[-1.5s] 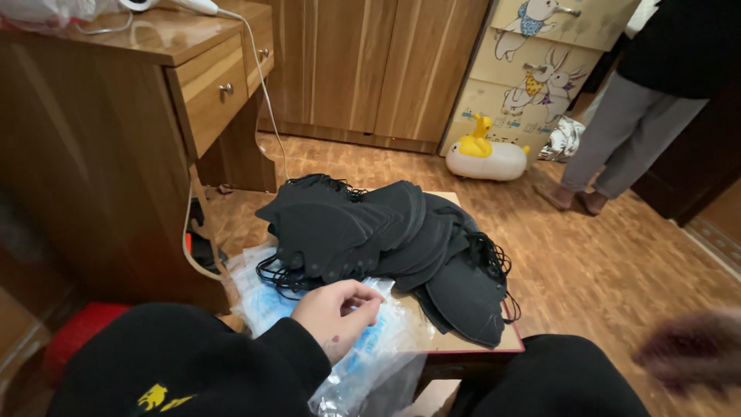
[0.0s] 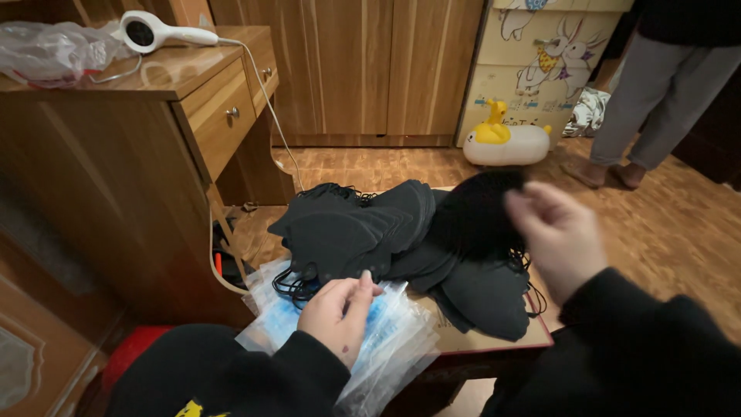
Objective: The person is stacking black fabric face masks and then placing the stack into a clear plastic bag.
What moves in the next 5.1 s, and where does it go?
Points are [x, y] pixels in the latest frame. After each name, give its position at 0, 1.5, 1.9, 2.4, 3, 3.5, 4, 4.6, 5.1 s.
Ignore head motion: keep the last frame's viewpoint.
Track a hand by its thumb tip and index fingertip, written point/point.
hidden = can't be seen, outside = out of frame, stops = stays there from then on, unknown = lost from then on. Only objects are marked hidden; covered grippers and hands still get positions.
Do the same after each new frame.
stack of black fabric face masks: [480, 217] [380, 297] [377, 295] [370, 293] [385, 300] [387, 300] [381, 300] [366, 287] [366, 288]
black fabric face mask: [486, 299] [486, 299] [480, 282] [434, 255] [394, 300] [386, 301] hidden hidden hidden
left hand: [367, 276]/[381, 299] [365, 274]/[380, 279] [362, 270]/[379, 289] [352, 266]/[354, 279] [369, 270]/[388, 281] [391, 290]/[394, 295] [381, 282]/[388, 303] [350, 267]/[366, 293] [349, 266]/[363, 287]
right hand: [507, 205]/[510, 196] [471, 320]/[473, 276] [539, 282]/[515, 260] [463, 239]/[461, 220] [409, 270]/[407, 260] [407, 271]/[406, 262] [404, 283]/[399, 262] [462, 320]/[476, 267] [480, 322]/[492, 280]

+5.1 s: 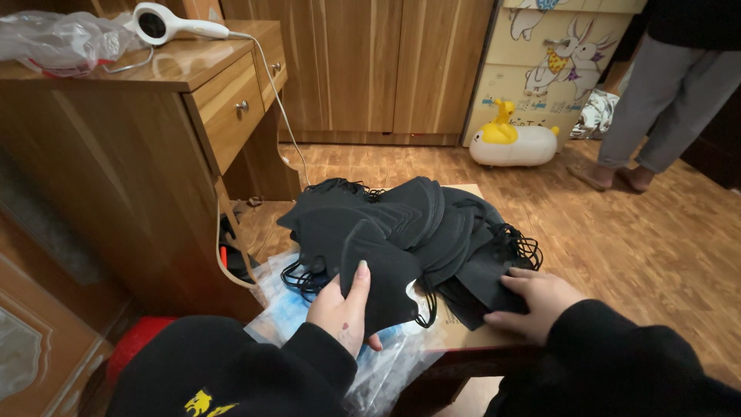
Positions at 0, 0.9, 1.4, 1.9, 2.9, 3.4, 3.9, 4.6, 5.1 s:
stack of black fabric face masks: [380, 281] [391, 289] [403, 302] [410, 302] [413, 291] [376, 270] [376, 272] [379, 272] [382, 278]
black fabric face mask: [489, 284] [506, 240] [417, 297] [411, 301] hidden hidden hidden hidden hidden
black fabric face mask: hidden [502, 295] [502, 295] [502, 295] [502, 295] [502, 295] [502, 295] [493, 285] [543, 237]
left hand: [362, 259]/[374, 281] [380, 269]/[392, 291] [381, 264]/[401, 290] [415, 292]/[414, 311] [404, 288]/[408, 284] [359, 257]/[369, 284] [363, 259]/[375, 281] [367, 261]/[378, 286] [371, 262]/[381, 288]
right hand: [488, 320]/[501, 279] [532, 221]/[529, 211] [432, 268]/[434, 265] [425, 273]/[427, 270] [424, 295]/[428, 268] [481, 281]/[486, 258] [494, 328]/[494, 280] [532, 289]/[520, 260] [563, 213]/[572, 209]

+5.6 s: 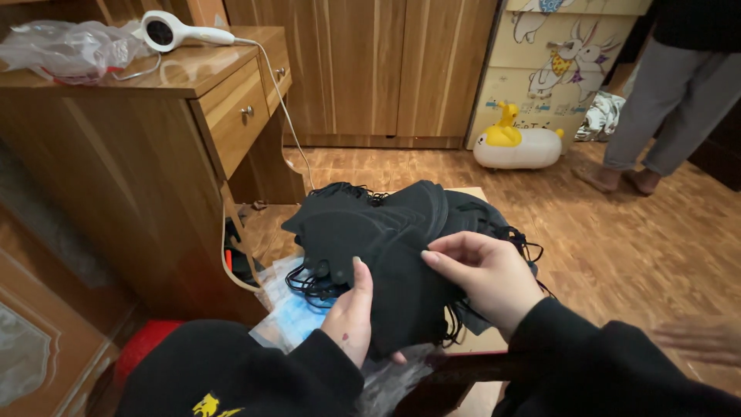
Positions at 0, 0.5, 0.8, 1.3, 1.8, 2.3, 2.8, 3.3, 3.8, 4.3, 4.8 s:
stack of black fabric face masks: [396, 297] [407, 296] [414, 284] [413, 285] [400, 283] [375, 276] [379, 277] [381, 276] [379, 278] [379, 278] [386, 280]
black fabric face mask: [415, 292] [402, 301] hidden hidden hidden hidden hidden hidden hidden hidden hidden
black fabric face mask: [497, 297] [497, 297] [497, 297] [497, 297] [497, 297] [497, 297] [497, 297] [482, 288] [484, 291] [487, 289] [521, 247]
left hand: [359, 257]/[411, 291] [408, 290]/[410, 301] [408, 297]/[411, 288] [409, 298]/[408, 295] [382, 271]/[384, 285] [363, 265]/[370, 286] [366, 265]/[373, 285] [368, 263]/[375, 283] [367, 264]/[373, 283] [369, 265]/[375, 285] [381, 279]/[378, 283]
right hand: [426, 258]/[428, 255] [420, 261]/[425, 254] [401, 283]/[407, 244] [399, 287]/[404, 251] [424, 296]/[427, 276] [485, 319]/[508, 274] [489, 314]/[504, 286] [498, 306]/[488, 274] [528, 310]/[501, 273] [534, 295]/[513, 253] [539, 232]/[542, 233]

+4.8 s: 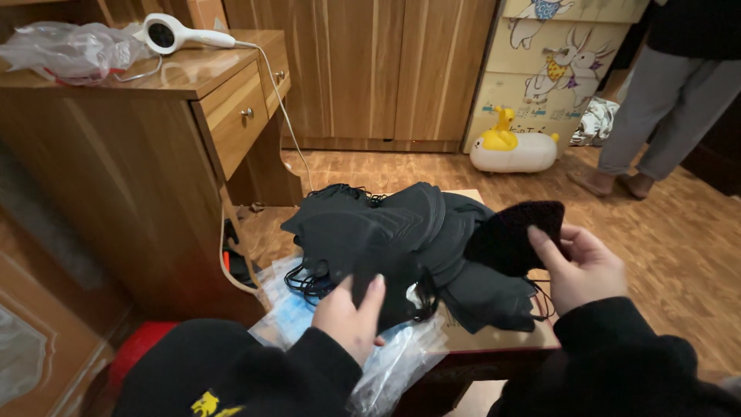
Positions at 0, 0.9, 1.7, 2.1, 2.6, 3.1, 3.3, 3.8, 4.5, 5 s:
stack of black fabric face masks: [386, 280] [388, 293] [409, 299] [398, 296] [379, 277] [377, 275] [377, 275] [377, 276] [390, 295] [407, 305]
black fabric face mask: [516, 239] [429, 280] [405, 296] hidden hidden hidden hidden hidden hidden hidden
black fabric face mask: [491, 298] [491, 298] [491, 298] [491, 298] [491, 298] [491, 298] [491, 298] [486, 285] [417, 291] [412, 305]
left hand: [381, 278]/[378, 283] [374, 269]/[383, 270] [408, 292]/[410, 300] [406, 284]/[408, 297] [366, 261]/[379, 287] [363, 261]/[375, 290] [362, 260]/[375, 291] [361, 260]/[375, 286] [369, 262]/[387, 279] [385, 267]/[409, 293]
right hand: [535, 233]/[538, 234] [448, 266]/[450, 254] [422, 280]/[424, 260] [423, 283]/[415, 263] [449, 285]/[450, 279] [476, 327]/[487, 279] [478, 320]/[487, 281] [528, 284]/[515, 268] [446, 266]/[445, 250] [429, 275]/[431, 269]

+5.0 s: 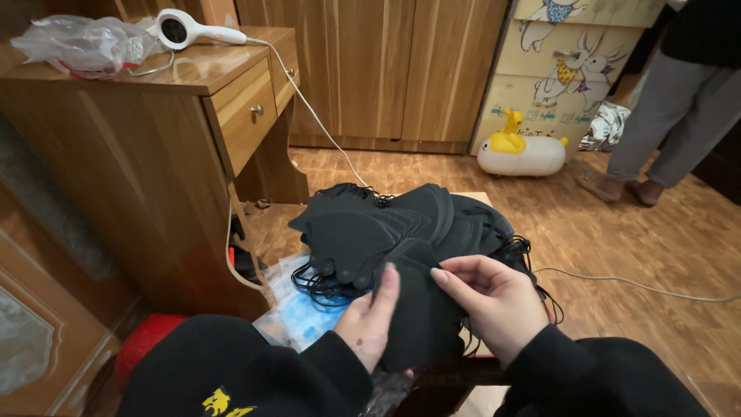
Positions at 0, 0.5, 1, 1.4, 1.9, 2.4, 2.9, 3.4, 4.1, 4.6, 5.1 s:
stack of black fabric face masks: [415, 306] [414, 304] [407, 304] [392, 287] [382, 278] [380, 277] [382, 279] [384, 279] [394, 293] [415, 307] [421, 298]
black fabric face mask: hidden hidden hidden hidden [490, 292] [490, 292] [490, 293] [488, 292] [471, 263] [423, 307] [421, 297]
left hand: [394, 267]/[416, 294] [416, 293]/[416, 303] [406, 281]/[412, 294] [383, 262]/[389, 282] [374, 258]/[385, 283] [372, 257]/[382, 282] [373, 259]/[384, 279] [373, 259]/[384, 278] [384, 260]/[393, 274] [400, 261]/[426, 293] [427, 305]/[426, 306]
right hand: [437, 276]/[438, 270] [435, 277]/[432, 255] [429, 296]/[430, 253] [474, 294]/[476, 273] [495, 325]/[505, 284] [491, 326]/[495, 286] [492, 325]/[491, 288] [526, 320]/[499, 276] [509, 248]/[508, 234] [441, 272]/[442, 267] [439, 272]/[441, 261]

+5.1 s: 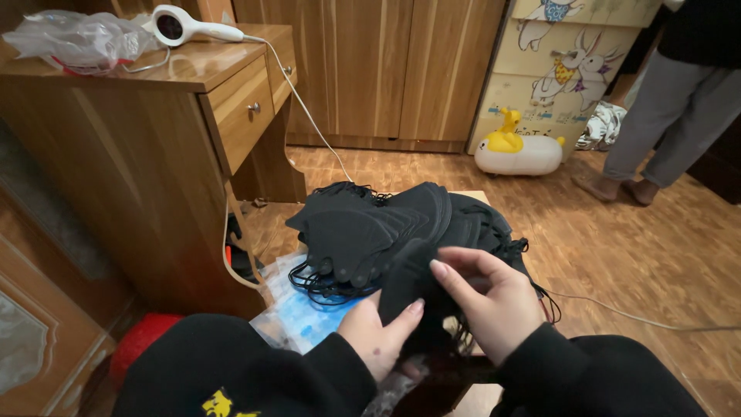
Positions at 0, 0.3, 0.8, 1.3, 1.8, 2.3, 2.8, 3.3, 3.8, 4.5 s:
stack of black fabric face masks: [417, 295] [420, 284] [419, 286] [419, 288] [420, 288] [414, 286] [382, 268] [383, 270] [384, 271] [384, 280]
black fabric face mask: hidden [509, 287] [509, 287] [509, 287] [509, 287] [509, 287] [509, 287] [509, 287] [490, 290] [485, 243]
left hand: [423, 303]/[422, 304] [416, 307]/[419, 285] [416, 306]/[416, 279] [413, 307]/[412, 277] [414, 306]/[410, 277] [413, 289]/[412, 284] [372, 255]/[379, 282] [374, 256]/[381, 288] [376, 258]/[382, 284] [376, 258]/[386, 271]
right hand: [434, 270]/[437, 259] [402, 290]/[422, 248] [409, 290]/[421, 249] [412, 293]/[421, 249] [413, 297]/[422, 250] [421, 294]/[429, 248] [483, 321]/[494, 289] [494, 310]/[506, 270] [493, 305]/[513, 260] [517, 234]/[515, 221]

